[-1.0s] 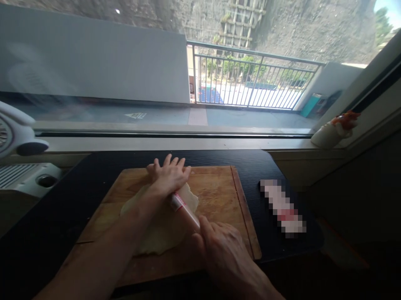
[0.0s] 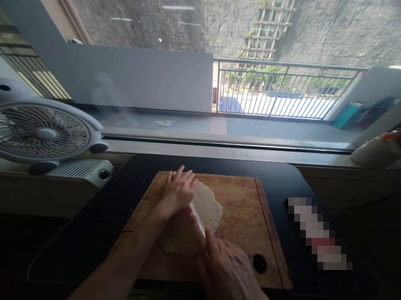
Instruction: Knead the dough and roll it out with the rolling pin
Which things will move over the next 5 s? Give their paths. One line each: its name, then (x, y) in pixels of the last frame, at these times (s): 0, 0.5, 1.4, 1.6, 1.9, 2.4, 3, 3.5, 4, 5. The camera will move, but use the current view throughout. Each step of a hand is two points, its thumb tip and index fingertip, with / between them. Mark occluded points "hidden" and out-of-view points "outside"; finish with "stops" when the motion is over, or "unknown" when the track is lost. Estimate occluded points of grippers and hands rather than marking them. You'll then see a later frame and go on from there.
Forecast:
wooden rolling pin with red label: (193, 215) (214, 205) (231, 209) (195, 217) (212, 210) (202, 220) (194, 222) (197, 220) (212, 211) (192, 221)
left hand: (196, 182)/(196, 176) (229, 168)/(227, 167) (170, 188)/(167, 186) (188, 175)/(188, 170) (219, 162)/(218, 164) (208, 178)/(203, 170) (196, 183)/(193, 174) (203, 180)/(200, 174) (222, 169)/(216, 164) (189, 189)/(187, 180)
right hand: (208, 264)/(204, 233) (224, 236)/(224, 222) (244, 237)/(239, 222) (218, 253)/(215, 237) (232, 250)/(229, 231) (222, 262)/(218, 239) (215, 268)/(209, 237) (217, 268)/(214, 236) (234, 254)/(230, 231) (217, 271)/(211, 237)

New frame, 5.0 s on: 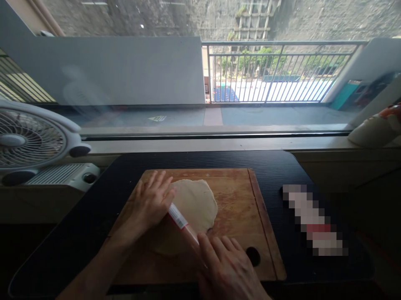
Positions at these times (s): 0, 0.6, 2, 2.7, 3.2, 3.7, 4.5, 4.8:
wooden rolling pin with red label: (179, 220) (186, 221) (190, 215) (219, 202) (193, 204) (196, 194) (200, 180) (193, 190)
flat round sheet of dough: (183, 217) (183, 217) (183, 217) (179, 221) (174, 227) (158, 236) (163, 230) (166, 229)
left hand: (176, 187)/(174, 176) (186, 184)/(182, 173) (193, 176)/(192, 169) (179, 188)/(171, 188) (146, 211)/(142, 199) (133, 219)/(127, 202) (135, 219)/(131, 202) (137, 218)/(134, 202)
right hand: (206, 270)/(198, 236) (213, 268)/(206, 239) (208, 254)/(202, 228) (236, 228)/(233, 210) (210, 218)/(209, 212) unknown

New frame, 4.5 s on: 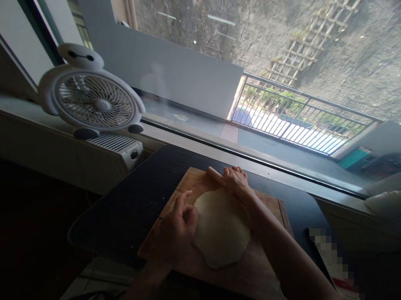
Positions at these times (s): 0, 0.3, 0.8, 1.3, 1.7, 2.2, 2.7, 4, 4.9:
wooden rolling pin with red label: (242, 193) (237, 200) (269, 205) (252, 213) (246, 218) (246, 198) (248, 196) (266, 220) (270, 211)
flat round sheet of dough: (221, 227) (222, 228) (232, 229) (234, 227) (230, 227) (232, 223) (231, 223) (219, 237) (220, 230)
left hand: (197, 208)/(192, 192) (197, 208)/(193, 193) (234, 195)/(229, 196) (211, 211)/(207, 196) (209, 212)/(208, 199) (208, 213)/(208, 207) (209, 214)/(208, 208) (192, 215)/(193, 204) (195, 212)/(198, 200)
right hand: (223, 174)/(222, 178) (217, 178)/(216, 180) (256, 201)/(256, 198) (230, 183)/(228, 184) (215, 192)/(214, 181) (223, 179)/(220, 183) (223, 177)/(220, 177) (225, 181)/(221, 178) (236, 191)/(232, 185)

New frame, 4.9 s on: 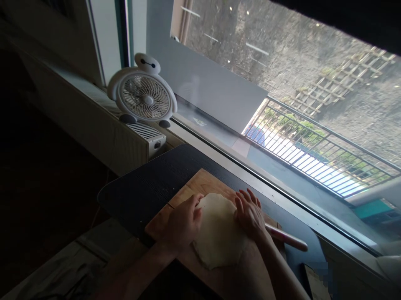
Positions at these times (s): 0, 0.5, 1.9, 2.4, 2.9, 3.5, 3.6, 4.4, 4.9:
wooden rolling pin with red label: (268, 230) (272, 232) (271, 228) (268, 225) (266, 224) (262, 213) (261, 210) (261, 231) (257, 226)
flat round sheet of dough: (219, 230) (219, 216) (218, 206) (218, 210) (216, 210) (213, 206) (213, 205) (211, 213) (209, 215)
left hand: (200, 209)/(205, 198) (213, 187)/(219, 180) (232, 225)/(233, 225) (228, 233)/(229, 235) (221, 235)/(223, 237) (227, 225)/(230, 224) (229, 222)/(229, 224) (222, 240)/(224, 238) (215, 241)/(219, 240)
right hand: (239, 201)/(236, 195) (243, 207)/(240, 198) (246, 194)/(242, 191) (243, 195)/(240, 191) (240, 196)/(238, 190) (239, 182)/(236, 180) (240, 180)/(237, 178) (235, 211)/(232, 202) (233, 210)/(228, 204)

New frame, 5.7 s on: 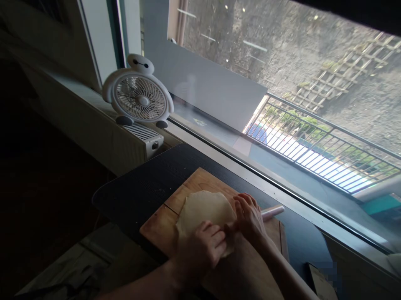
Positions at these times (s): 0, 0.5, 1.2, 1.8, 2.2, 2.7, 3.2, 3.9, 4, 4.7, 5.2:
wooden rolling pin with red label: (254, 219) (248, 212) (250, 218) (241, 204) (252, 226) (256, 231) (252, 219) (266, 233) (267, 248) (268, 243) (261, 239)
flat round sheet of dough: (206, 223) (202, 223) (200, 222) (197, 208) (210, 232) (210, 229) (209, 231) (208, 228) (208, 228) (209, 227) (204, 216)
left hand: (222, 241)/(228, 240) (211, 249)/(217, 246) (210, 252)/(216, 247) (199, 231)/(206, 224) (223, 265)/(227, 257) (220, 267)/(224, 254) (221, 265)/(225, 255) (221, 262)/(226, 255) (221, 262)/(226, 255) (223, 257)/(228, 250) (211, 243)/(220, 232)
right hand: (238, 201)/(232, 198) (230, 195)/(224, 193) (235, 213)/(228, 205) (221, 186)/(220, 183) (246, 218)/(240, 209) (251, 228)/(245, 218) (248, 203)/(241, 208) (243, 197)/(238, 196) (239, 216)/(234, 210) (242, 218)/(239, 208) (235, 217)/(232, 207)

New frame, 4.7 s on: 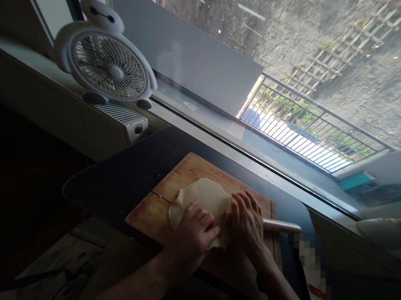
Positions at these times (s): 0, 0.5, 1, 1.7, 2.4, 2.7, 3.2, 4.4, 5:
wooden rolling pin with red label: (260, 224) (254, 220) (254, 218) (252, 205) (246, 198) (246, 201) (255, 218) (257, 218) (269, 245)
flat round sheet of dough: (201, 212) (196, 202) (196, 201) (195, 200) (192, 198) (190, 197) (200, 211) (199, 210) (198, 207)
left hand: (217, 241)/(221, 233) (203, 228)/(213, 217) (212, 218)/(217, 216) (211, 225)/(217, 223) (205, 222)/(212, 219) (209, 221)/(214, 217) (209, 244)/(214, 242) (211, 242)/(213, 243) (211, 241)/(214, 243)
right hand: (235, 202)/(232, 193) (228, 201)/(225, 192) (227, 197)/(225, 190) (228, 183)/(225, 179) (219, 175)/(216, 171) (223, 184)/(219, 179) (234, 207)/(229, 198) (237, 204)/(235, 213) (236, 197)/(236, 192)

